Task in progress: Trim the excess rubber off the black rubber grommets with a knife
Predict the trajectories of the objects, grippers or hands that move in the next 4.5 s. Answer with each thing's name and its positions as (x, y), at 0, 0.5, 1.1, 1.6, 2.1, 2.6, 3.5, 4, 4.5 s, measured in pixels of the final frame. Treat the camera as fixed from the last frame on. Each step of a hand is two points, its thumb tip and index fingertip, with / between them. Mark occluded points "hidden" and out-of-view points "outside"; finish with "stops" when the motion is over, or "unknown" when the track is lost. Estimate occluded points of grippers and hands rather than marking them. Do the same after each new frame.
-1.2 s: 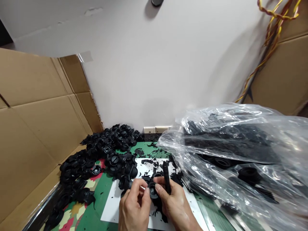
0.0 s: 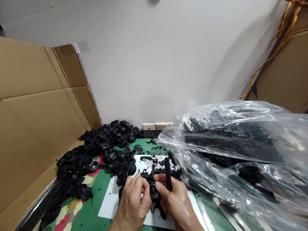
black-handled trimming knife: (168, 174) (168, 174) (170, 172) (171, 171) (168, 173) (172, 171) (173, 170) (171, 170) (171, 172)
left hand: (145, 186)/(149, 196) (145, 186)/(150, 195) (138, 174)/(137, 187) (146, 185)/(146, 185) (150, 185)/(151, 186) (156, 186)/(157, 186) (152, 186)/(153, 183) (146, 183)/(151, 189) (148, 184)/(155, 191)

